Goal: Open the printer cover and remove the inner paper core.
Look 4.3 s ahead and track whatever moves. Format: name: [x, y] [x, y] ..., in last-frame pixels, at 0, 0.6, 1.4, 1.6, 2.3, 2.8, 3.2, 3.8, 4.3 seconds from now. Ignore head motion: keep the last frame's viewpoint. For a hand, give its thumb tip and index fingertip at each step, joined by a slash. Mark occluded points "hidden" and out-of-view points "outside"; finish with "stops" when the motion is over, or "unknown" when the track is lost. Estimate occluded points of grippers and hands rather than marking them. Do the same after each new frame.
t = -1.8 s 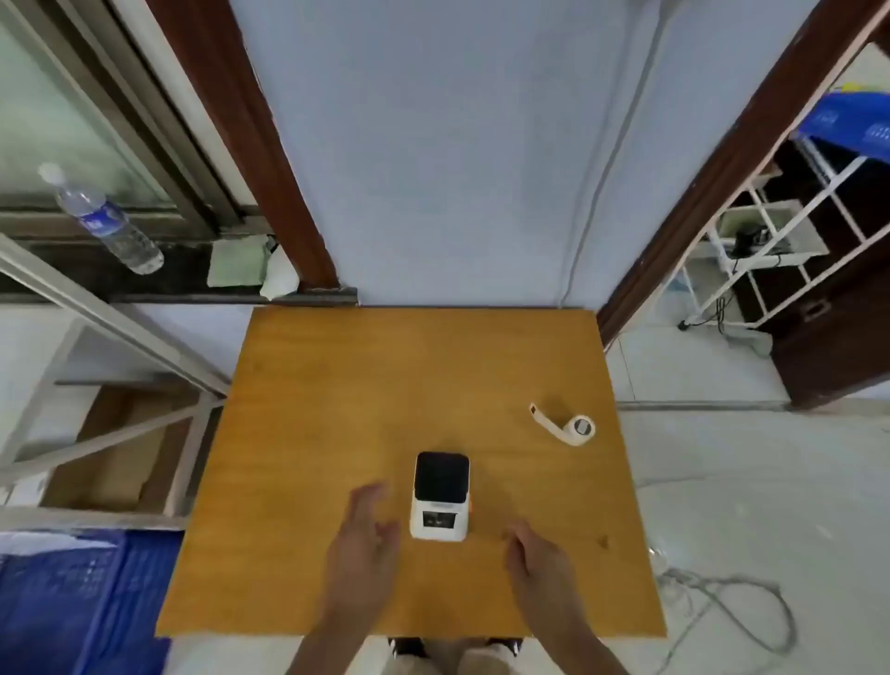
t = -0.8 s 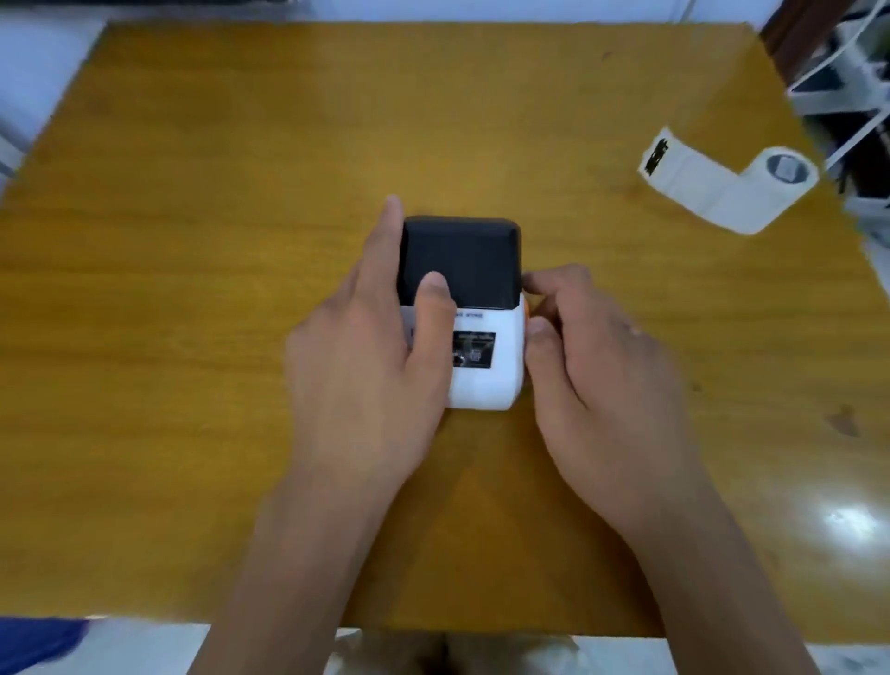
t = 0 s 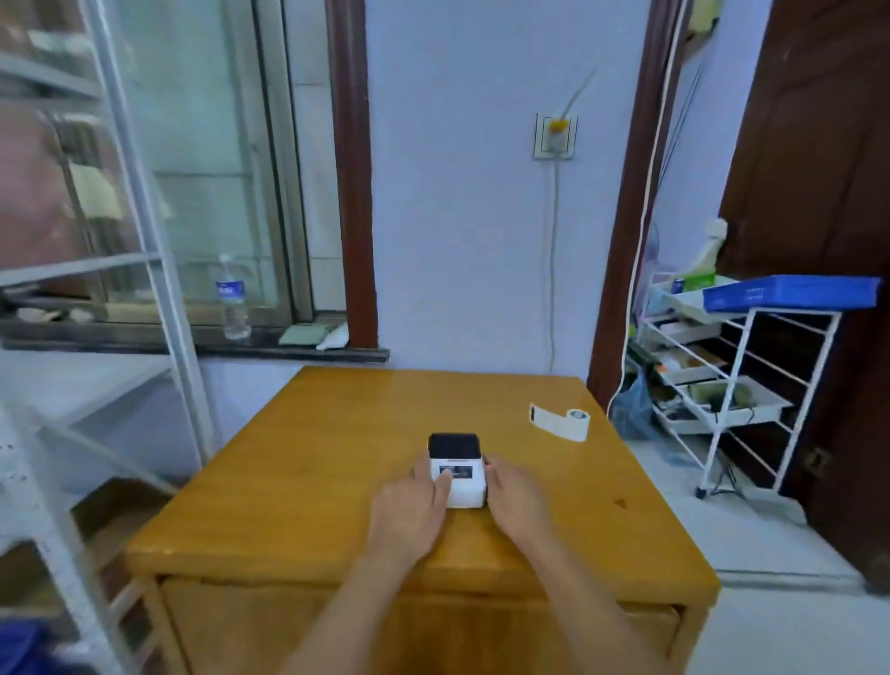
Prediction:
left hand: [445, 465]/[427, 447] [454, 448]/[435, 449] [451, 443]/[448, 418] [446, 441]/[457, 422] [442, 443]/[458, 423] [447, 444]/[459, 425] [446, 444]/[458, 423] [449, 445]/[437, 414] [451, 449]/[443, 430]
right hand: [488, 463]/[477, 466] [496, 456]/[483, 445] [500, 454]/[490, 421] [499, 454]/[489, 420] [494, 451]/[485, 419] [498, 459]/[486, 423] [503, 460]/[485, 420] [507, 446]/[492, 416] [497, 446]/[491, 420]

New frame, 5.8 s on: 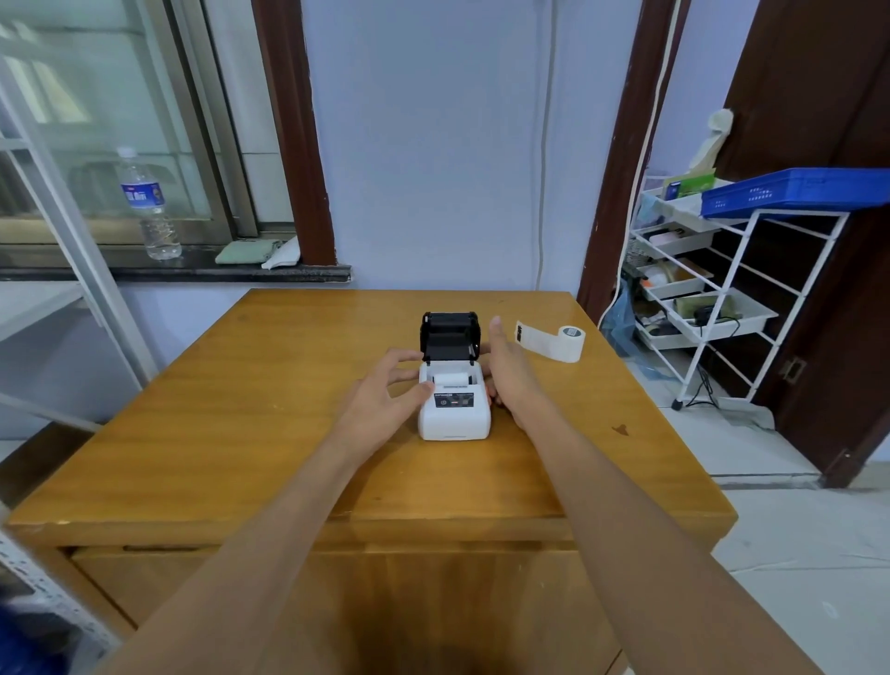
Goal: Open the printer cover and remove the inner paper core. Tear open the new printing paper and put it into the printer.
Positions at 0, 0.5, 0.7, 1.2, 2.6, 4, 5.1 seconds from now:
small white paper core: [451, 379] [447, 378] [445, 378] [445, 377] [479, 352] [526, 376] [528, 378]
left hand: [431, 378]/[425, 353] [426, 381]/[438, 369] [426, 381]/[435, 365] [426, 381]/[435, 358] [427, 379]/[429, 355] [427, 377]/[415, 355] [417, 369]/[409, 363]
right hand: [493, 313]/[468, 353] [451, 366]/[447, 379] [447, 372]/[446, 380] [452, 371]/[448, 378] [469, 360]/[479, 365] [528, 384]/[534, 379] [550, 343]/[562, 333]

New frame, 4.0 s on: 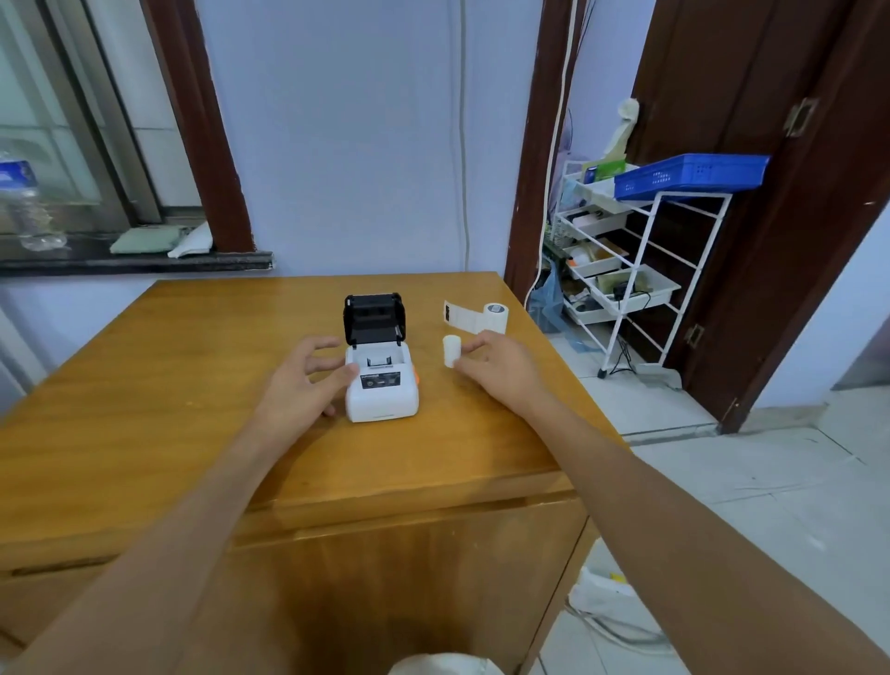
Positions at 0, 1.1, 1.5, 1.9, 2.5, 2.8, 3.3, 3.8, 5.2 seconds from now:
white label paper roll: [494, 317] [483, 310] [478, 324] [450, 425] [385, 593] [369, 663] [302, 562] [368, 526] [398, 536]
left hand: [353, 359]/[341, 338] [344, 352]/[336, 347] [301, 350]/[299, 357] [430, 436]/[431, 440] [374, 548]/[388, 556] [378, 610]/[391, 584] [284, 510]/[305, 484] [342, 467]/[372, 458] [380, 504]/[396, 483]
right hand: [456, 360]/[463, 354] [477, 320]/[488, 309] [458, 343]/[467, 324] [416, 440]/[433, 414] [413, 478]/[365, 426] [410, 410]/[411, 419] [455, 502]/[468, 522] [382, 617]/[366, 575] [380, 619]/[413, 508]

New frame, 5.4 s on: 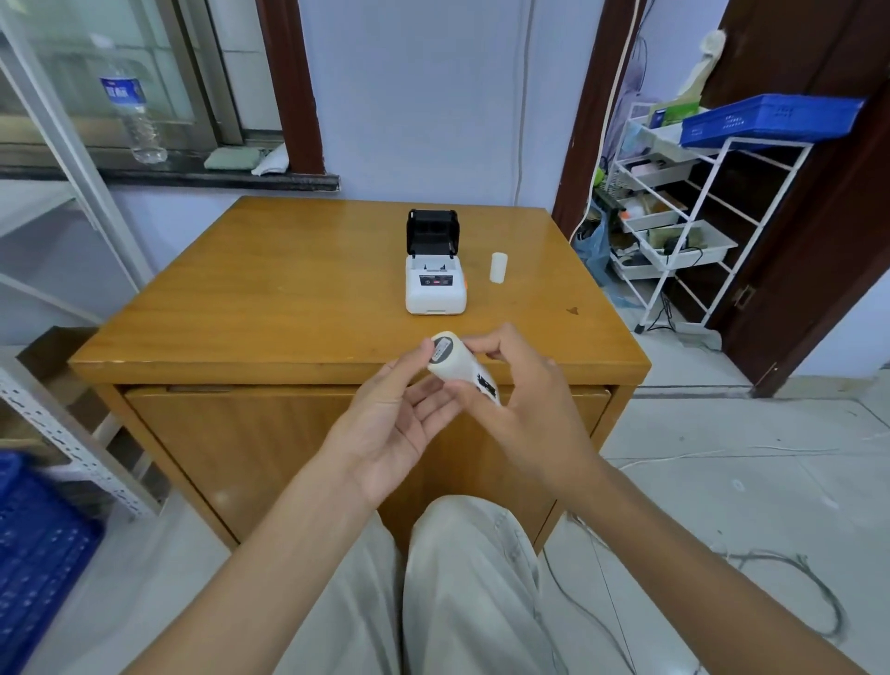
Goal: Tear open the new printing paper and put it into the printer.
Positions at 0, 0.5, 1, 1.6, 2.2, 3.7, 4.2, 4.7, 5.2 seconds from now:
white label paper roll: [452, 359] [461, 385] [420, 349] [446, 254] [433, 237] [435, 254] [438, 259] [432, 256] [429, 256]
left hand: [438, 347]/[450, 349] [446, 376]/[455, 372] [421, 341]/[427, 354] [424, 228]/[433, 264] [424, 270]/[425, 266] [425, 260]/[419, 266] [417, 254]/[420, 265] [409, 256]/[401, 257] [424, 251]/[406, 250]
right hand: [451, 382]/[461, 354] [484, 308]/[472, 312] [437, 370]/[440, 346] [455, 273]/[459, 247] [442, 247]/[445, 233] [440, 235]/[442, 267] [442, 263]/[440, 258] [446, 238]/[448, 255] [442, 256]/[437, 271]

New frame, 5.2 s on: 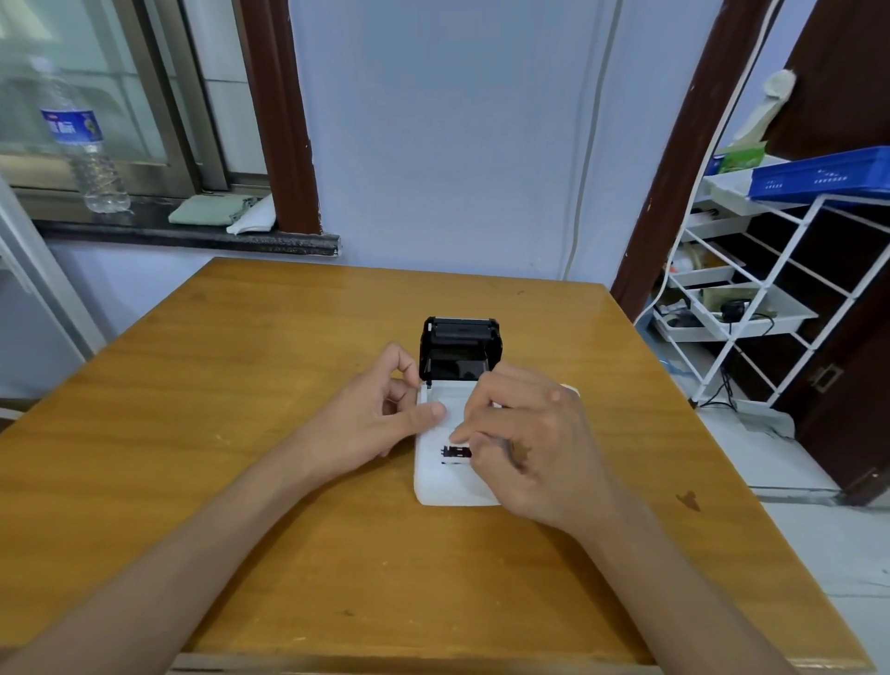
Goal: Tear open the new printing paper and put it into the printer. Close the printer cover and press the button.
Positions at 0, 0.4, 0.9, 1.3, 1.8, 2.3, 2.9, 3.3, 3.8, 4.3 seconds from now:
white label printer with black cover: [456, 425] [464, 424] [463, 425] [463, 435] [462, 437] [462, 441] [461, 481] [458, 479] [462, 481] [464, 483]
white label paper roll: [453, 412] [464, 418] [461, 419] [462, 419] [465, 441] hidden hidden hidden hidden hidden
left hand: [446, 405]/[416, 389] [451, 428]/[426, 372] [450, 429]/[419, 333] [448, 431]/[437, 332] [446, 426]/[437, 342] [434, 390]/[446, 380] [442, 437]/[444, 414] [439, 432]/[436, 418] [440, 439]/[435, 419] [440, 426]/[439, 427]
right hand: [477, 420]/[466, 440] [518, 357]/[498, 337] [492, 362]/[493, 307] [487, 366]/[481, 370] [479, 388]/[472, 383] [474, 400]/[463, 372] [469, 449]/[466, 420] [466, 455]/[457, 433] [460, 472]/[482, 435] [461, 462]/[484, 443]

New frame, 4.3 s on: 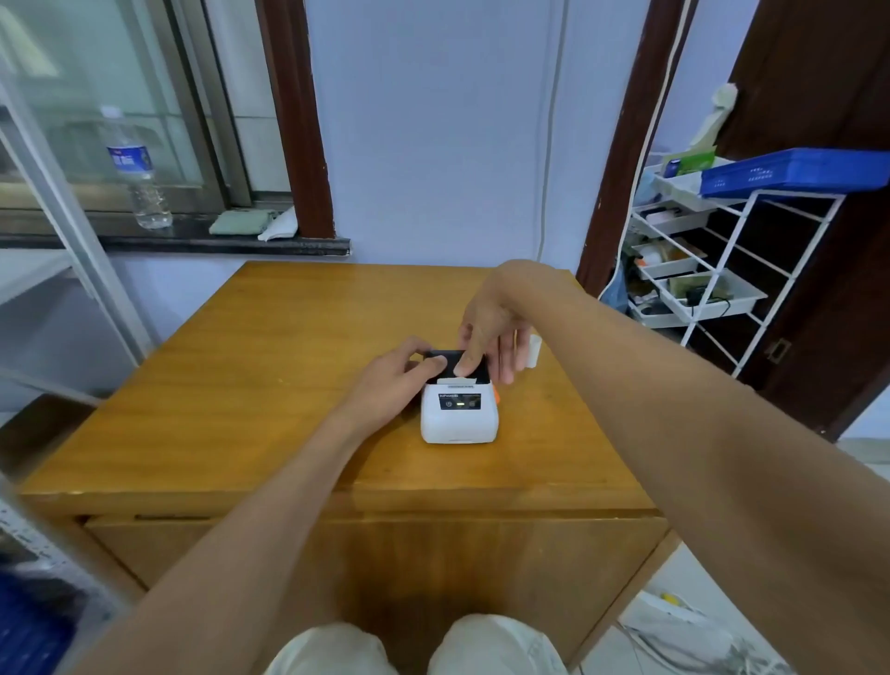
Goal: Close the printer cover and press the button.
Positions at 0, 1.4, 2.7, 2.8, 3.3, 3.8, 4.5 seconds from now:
left hand: [440, 357]/[439, 362] [442, 388]/[428, 345] stops
right hand: [455, 380]/[472, 375] [471, 391]/[478, 341] [475, 386]/[481, 343] [475, 387]/[481, 343] [474, 388]/[480, 345] [470, 389]/[478, 346] [468, 389]/[474, 348]

